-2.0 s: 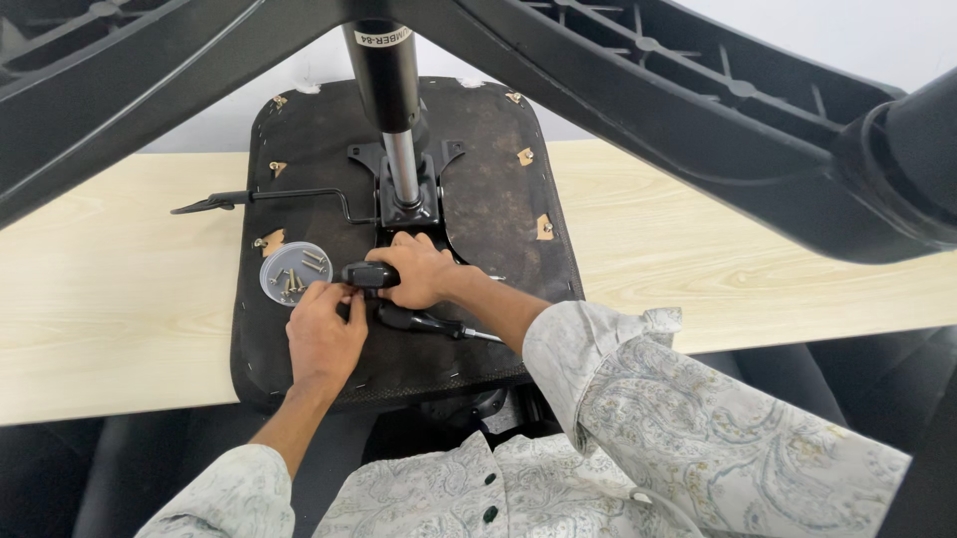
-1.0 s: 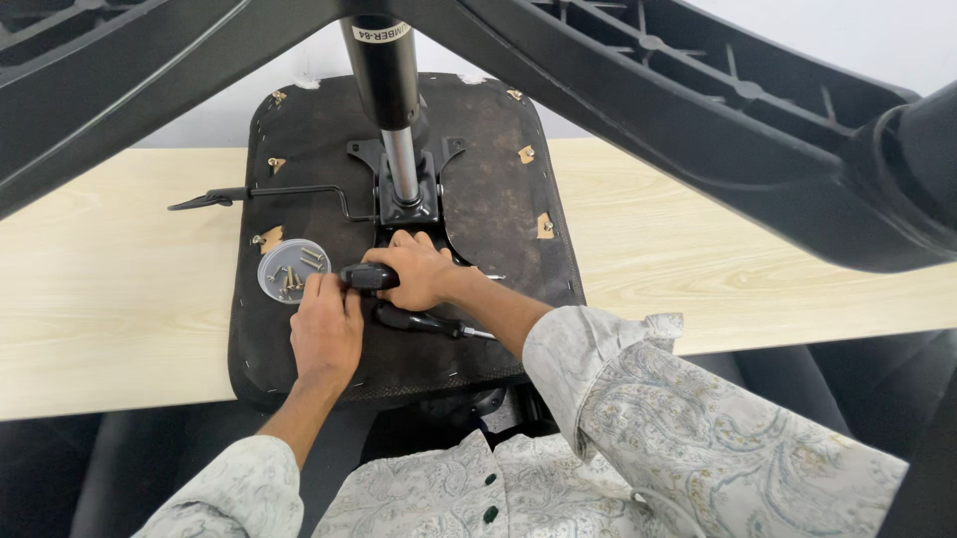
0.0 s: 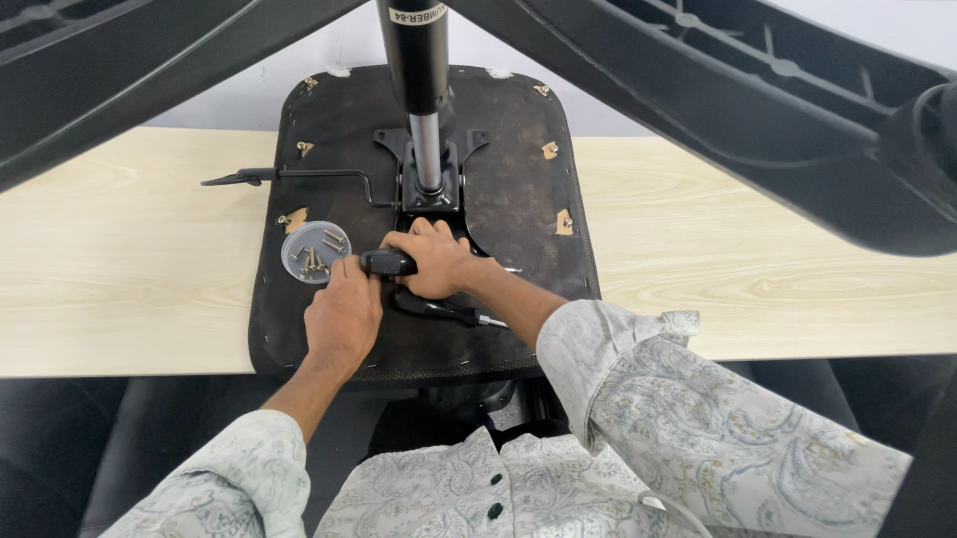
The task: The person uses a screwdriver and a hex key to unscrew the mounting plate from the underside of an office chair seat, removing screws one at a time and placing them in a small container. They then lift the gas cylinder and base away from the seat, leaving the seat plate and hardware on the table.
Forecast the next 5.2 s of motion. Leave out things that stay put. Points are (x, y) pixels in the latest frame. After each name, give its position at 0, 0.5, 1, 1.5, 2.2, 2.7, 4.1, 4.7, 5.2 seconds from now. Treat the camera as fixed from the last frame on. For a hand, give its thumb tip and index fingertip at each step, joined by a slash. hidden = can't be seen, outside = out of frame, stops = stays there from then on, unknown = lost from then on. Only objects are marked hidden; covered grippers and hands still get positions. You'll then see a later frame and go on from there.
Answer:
black-handled screwdriver: (426, 266) (421, 251) (408, 216) (391, 196) (414, 285) (499, 286) stops
black-handled flat-tip screwdriver: (464, 315) (464, 315) (464, 315) (464, 315) (464, 315) (464, 315) (454, 319) (481, 274) (480, 242)
left hand: (378, 278)/(361, 273) (377, 279)/(372, 272) (376, 279)/(362, 273) (364, 285)/(357, 275) (404, 332)/(397, 294) (405, 309)/(404, 286) (358, 284)/(367, 270) (446, 294)/(428, 288) (431, 285)/(428, 284)
right hand: (401, 287)/(383, 256) (400, 270)/(396, 240) (384, 220)/(390, 209) (393, 206)/(392, 173) (427, 294)/(414, 275) (486, 265)/(494, 247) (445, 332)/(445, 304) (453, 277)/(462, 252) (486, 215)/(489, 227)

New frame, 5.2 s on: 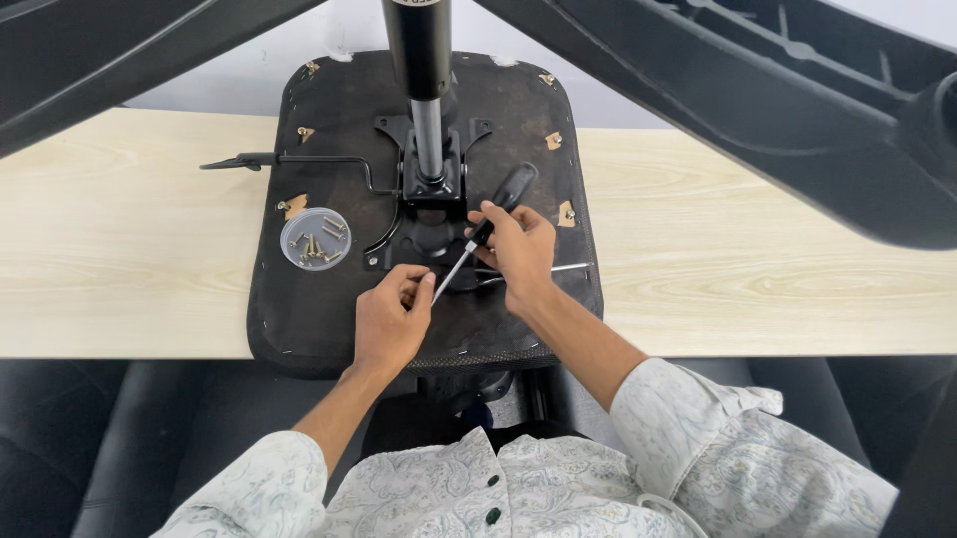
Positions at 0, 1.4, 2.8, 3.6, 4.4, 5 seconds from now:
black-handled flat-tip screwdriver: (481, 233) (448, 310) (441, 310) (449, 300) stops
left hand: (432, 275)/(429, 275) (385, 275)/(367, 262) (383, 272)/(370, 263) (383, 265)/(363, 266) (377, 268)/(367, 256) (381, 270)/(365, 255)
right hand: (488, 205)/(491, 217) (448, 314)/(451, 320) (438, 323)/(454, 307) (445, 315)/(456, 293) (456, 320)/(470, 301) (488, 256)/(494, 254)

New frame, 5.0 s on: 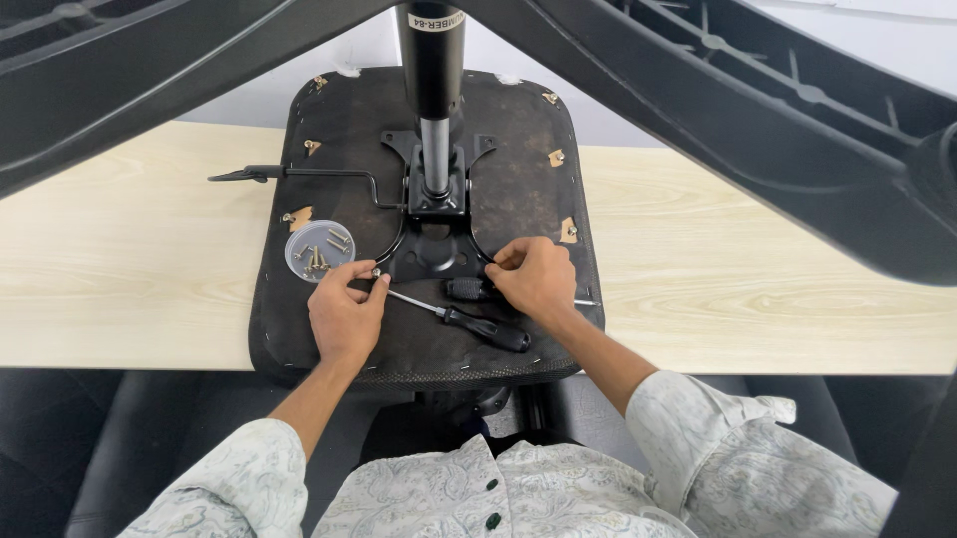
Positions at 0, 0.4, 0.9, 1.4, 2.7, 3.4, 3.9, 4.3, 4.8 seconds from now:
black-handled screwdriver: (508, 293) (508, 293) (503, 290) (449, 228) (369, 211) (374, 217) (373, 213) (366, 209) (374, 207)
left hand: (386, 280)/(371, 265) (384, 278)/(371, 262) (383, 279)/(373, 263) (380, 275)/(370, 261) (379, 274)/(365, 272) (377, 276)/(369, 273) (393, 277)/(373, 285) (389, 257)/(374, 257) (386, 273)/(376, 272)
right hand: (492, 268)/(498, 266) (469, 293)/(478, 280) (489, 302)/(476, 275) (441, 245)/(438, 198) (366, 226)/(375, 158) (353, 230)/(355, 166) (358, 228)/(361, 147) (345, 225)/(360, 154) (348, 222)/(365, 168)

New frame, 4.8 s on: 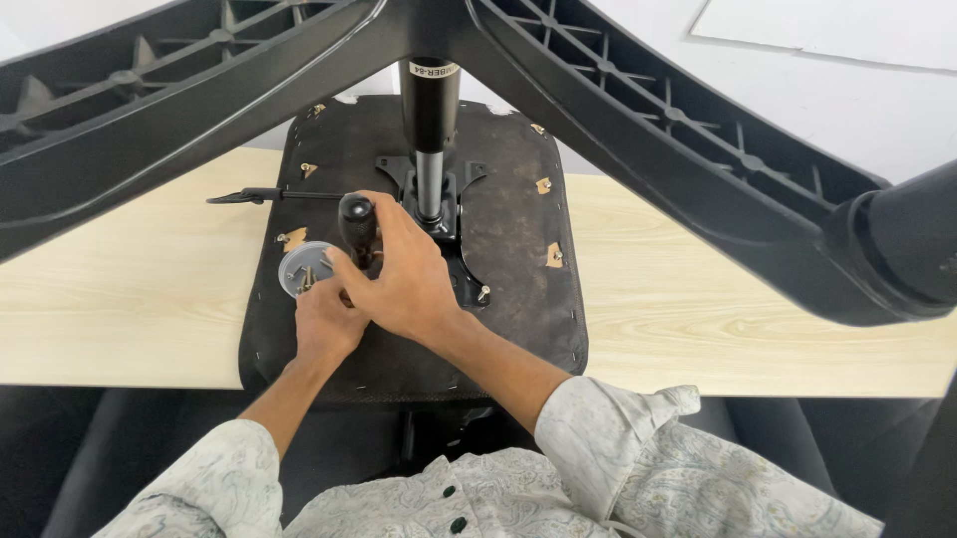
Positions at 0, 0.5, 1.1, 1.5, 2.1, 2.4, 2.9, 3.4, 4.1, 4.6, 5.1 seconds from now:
black-handled screwdriver: (359, 242) (354, 255) (343, 251) (354, 253) (363, 249) (378, 252) (403, 268) (404, 288) (410, 292) (413, 292) (456, 295)
metal screw: hidden hidden hidden hidden hidden hidden (366, 291) (367, 287) (368, 293) (373, 283) (384, 278)
left hand: (376, 296)/(366, 295) (366, 286)/(358, 284) (368, 293)/(359, 295) (378, 301)/(362, 299) (379, 298)/(364, 301) (379, 299)/(361, 307) (370, 298)/(365, 291) (373, 290)/(357, 302) (374, 300)/(368, 285) (370, 273)/(360, 267) (371, 277)/(364, 261)
right hand: (335, 254)/(352, 202) (337, 268)/(340, 209) (332, 265)/(334, 216) (326, 262)/(347, 223) (325, 259)/(352, 230) (355, 265)/(350, 244) (371, 271)/(381, 261) (379, 301)/(376, 281) (381, 300)/(384, 289) (381, 303)/(386, 284) (397, 275)/(398, 274)

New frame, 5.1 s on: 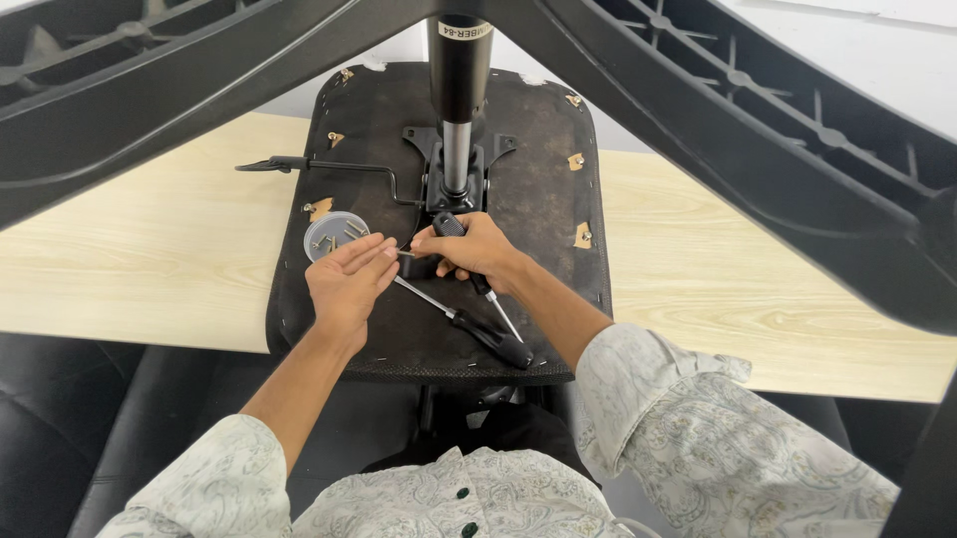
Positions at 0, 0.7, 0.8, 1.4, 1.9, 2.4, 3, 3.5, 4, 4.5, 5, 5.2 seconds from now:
black-handled screwdriver: (476, 273) (481, 278) (480, 278) (479, 269) (449, 282) (461, 284) (476, 289) stops
metal screw: (404, 253) (407, 257) (406, 256) (363, 255) (328, 254) hidden hidden hidden hidden hidden hidden hidden
left hand: (390, 251)/(383, 235) (399, 273)/(394, 250) (401, 271)/(398, 253) (342, 261)/(345, 262) (326, 246)/(322, 254) (408, 248)/(396, 237) (503, 279)/(501, 267) (501, 268)/(500, 267) stops
right hand: (417, 250)/(417, 249) (422, 251)/(426, 248) (421, 249)/(423, 249) (424, 233)/(426, 231) (438, 295)/(413, 249) (452, 293)/(451, 266) (514, 257)/(511, 260) (507, 263)/(508, 256) stops

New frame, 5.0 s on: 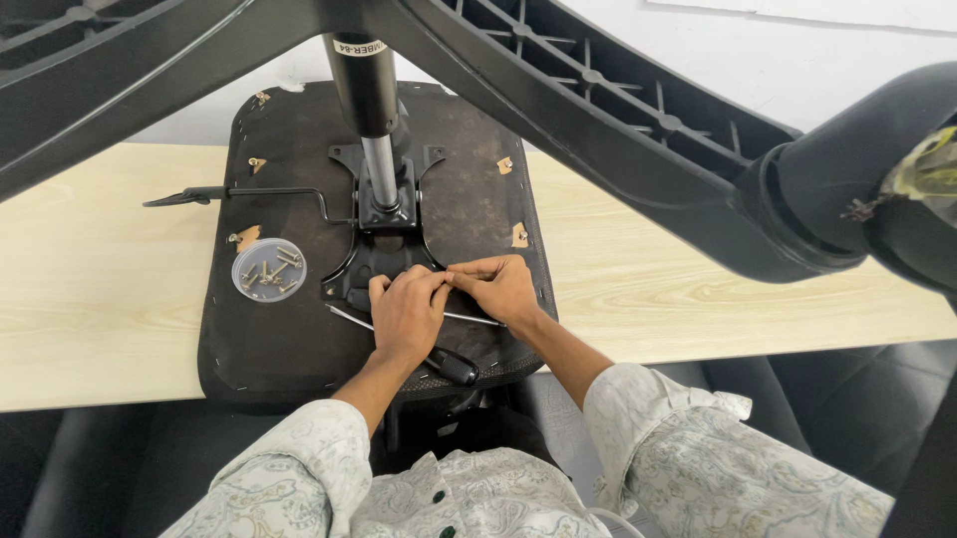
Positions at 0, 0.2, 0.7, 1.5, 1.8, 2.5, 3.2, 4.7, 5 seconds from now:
black-handled screwdriver: (422, 309) (422, 309) (422, 309) (414, 311) (417, 300) (520, 234) (528, 232) (516, 263) (494, 292)
left hand: (447, 284)/(448, 281) (447, 285)/(445, 285) (459, 292)/(442, 289) (370, 290)/(364, 271) (355, 267)/(345, 253) (449, 301)/(454, 270) (461, 285)/(456, 271) (458, 282)/(459, 272) (450, 285)/(455, 271)
right hand: (452, 277)/(451, 271) (452, 277)/(451, 271) (449, 275)/(448, 273) (399, 324)/(392, 296) (409, 312)/(401, 284) (528, 219)/(544, 218) (507, 221)/(551, 201) (485, 243)/(488, 246) (455, 277)/(458, 287)

